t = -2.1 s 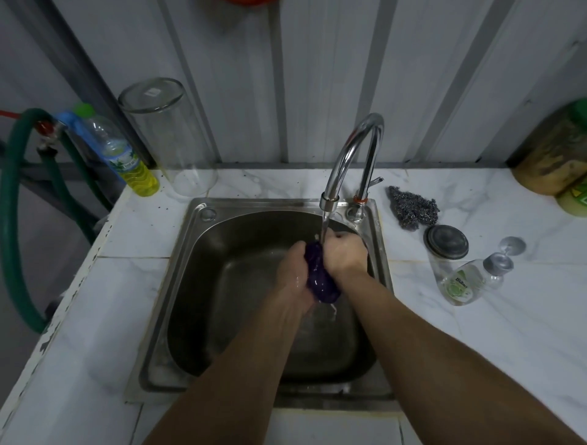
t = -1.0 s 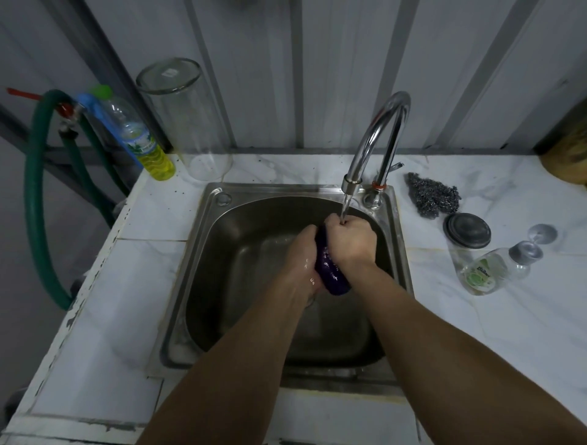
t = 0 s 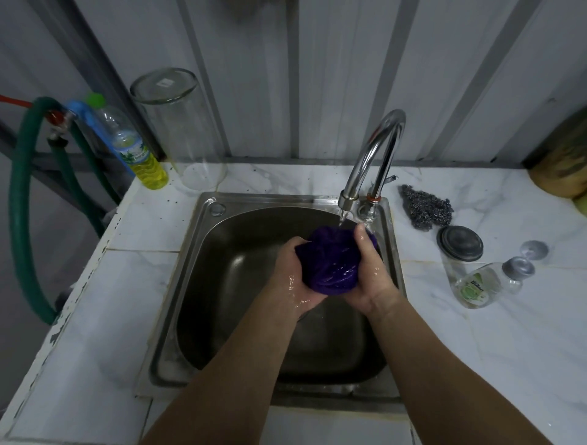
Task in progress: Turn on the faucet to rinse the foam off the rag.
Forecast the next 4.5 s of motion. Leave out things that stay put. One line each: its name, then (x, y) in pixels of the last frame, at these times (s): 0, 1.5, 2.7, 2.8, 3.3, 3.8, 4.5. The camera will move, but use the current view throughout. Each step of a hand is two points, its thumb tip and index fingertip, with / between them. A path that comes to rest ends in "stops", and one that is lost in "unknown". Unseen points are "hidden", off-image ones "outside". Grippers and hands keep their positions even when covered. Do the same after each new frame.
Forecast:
purple rag: (331, 261) (333, 263) (325, 254) (322, 246) (330, 252) (331, 262) (333, 265)
left hand: (317, 243)/(336, 238) (349, 275)/(336, 276) (302, 246)/(324, 253) (300, 248)/(321, 255) (323, 234)/(338, 237) (333, 241)/(344, 242) (314, 232)/(333, 250)
right hand: (344, 230)/(323, 237) (326, 233)/(328, 231) (301, 257)/(307, 261) (297, 240)/(308, 254) (334, 226)/(333, 233) (331, 218)/(329, 241) (314, 252)/(321, 262)

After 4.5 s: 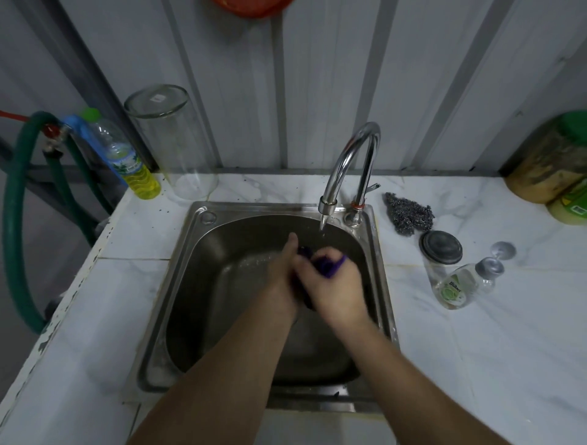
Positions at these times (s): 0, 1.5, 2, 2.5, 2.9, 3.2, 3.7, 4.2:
purple rag: (316, 269) (322, 272) (315, 268) (325, 278) (310, 276) (325, 269) (329, 259) (324, 258)
left hand: (300, 238)/(318, 255) (312, 256)/(327, 259) (299, 235)/(335, 256) (320, 277)/(326, 293) (326, 249)/(330, 264) (338, 254)/(332, 265) (337, 243)/(335, 251) (332, 243)/(329, 253)
right hand: (297, 255)/(304, 265) (349, 223)/(341, 241) (307, 270)/(303, 255) (348, 246)/(341, 236) (325, 272)/(307, 262) (384, 198)/(384, 190) (376, 185)/(368, 185) (364, 191)/(351, 181)

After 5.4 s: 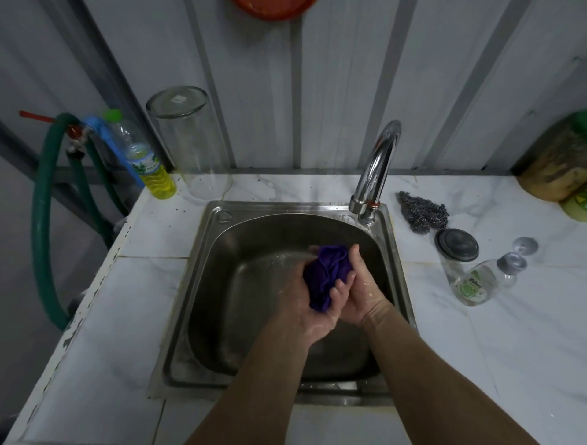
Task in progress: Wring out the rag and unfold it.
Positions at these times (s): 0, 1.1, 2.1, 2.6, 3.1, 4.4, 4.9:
left hand: (325, 255)/(354, 271) (341, 296)/(323, 279) (354, 292)/(346, 299) (350, 299)/(341, 287) (341, 292)/(326, 273) (330, 256)/(332, 243) (351, 268)/(351, 290)
right hand: (344, 244)/(309, 252) (319, 259)/(315, 251) (323, 242)/(315, 246) (328, 247)/(316, 253) (339, 234)/(328, 233) (337, 241)/(331, 243) (335, 230)/(317, 231)

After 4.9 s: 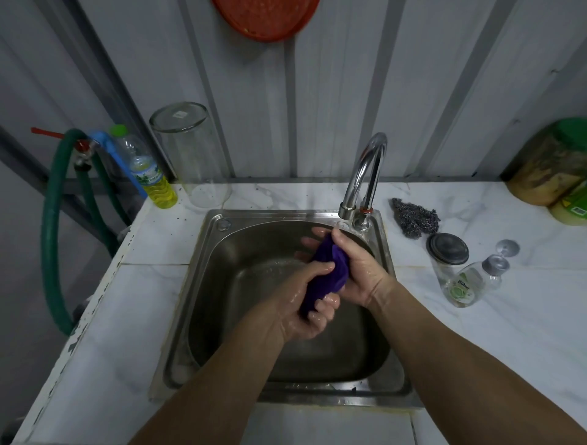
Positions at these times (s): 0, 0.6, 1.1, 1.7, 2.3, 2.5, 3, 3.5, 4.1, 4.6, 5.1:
purple rag: (327, 273) (325, 276) (328, 282) (338, 304) (335, 267) (334, 269) (324, 294) (307, 285) (331, 278) (332, 279) (349, 284)
left hand: (341, 270)/(342, 292) (346, 300)/(340, 291) (321, 270)/(324, 263) (342, 294)/(337, 275) (330, 268)/(328, 260) (319, 280)/(326, 275) (307, 246)/(327, 240) (294, 254)/(301, 244) (290, 267)/(314, 242) (297, 232)/(303, 239) (317, 257)/(321, 236)
right hand: (327, 235)/(311, 236) (318, 245)/(316, 254) (337, 255)/(331, 249) (335, 265)/(324, 245) (350, 223)/(327, 220) (336, 208)/(310, 205) (332, 211)/(343, 195) (342, 267)/(339, 260) (366, 269)/(360, 248) (371, 239)/(380, 258) (360, 210)/(357, 222)

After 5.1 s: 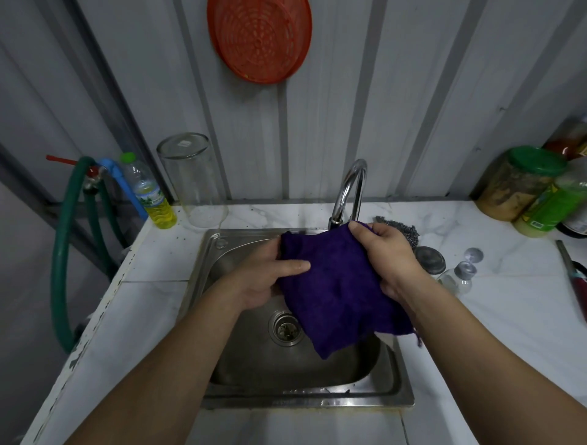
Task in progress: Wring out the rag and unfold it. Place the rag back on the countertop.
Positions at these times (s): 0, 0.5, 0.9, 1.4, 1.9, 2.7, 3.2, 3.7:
purple rag: (339, 287) (332, 286) (318, 282) (322, 277) (324, 285) (391, 351) (439, 388) (476, 405)
left hand: (311, 264)/(314, 247) (310, 275)/(292, 245) (301, 278)/(303, 241) (300, 263)/(296, 261) (296, 256)/(292, 253) (296, 297)/(309, 295) (348, 320)/(362, 326) (465, 397)/(464, 366)
right hand: (346, 223)/(344, 234) (348, 255)/(353, 225) (346, 290)/(342, 267) (354, 259)/(349, 257) (350, 263)/(350, 266) (408, 338)/(401, 327) (459, 373)/(447, 370) (484, 391)/(474, 385)

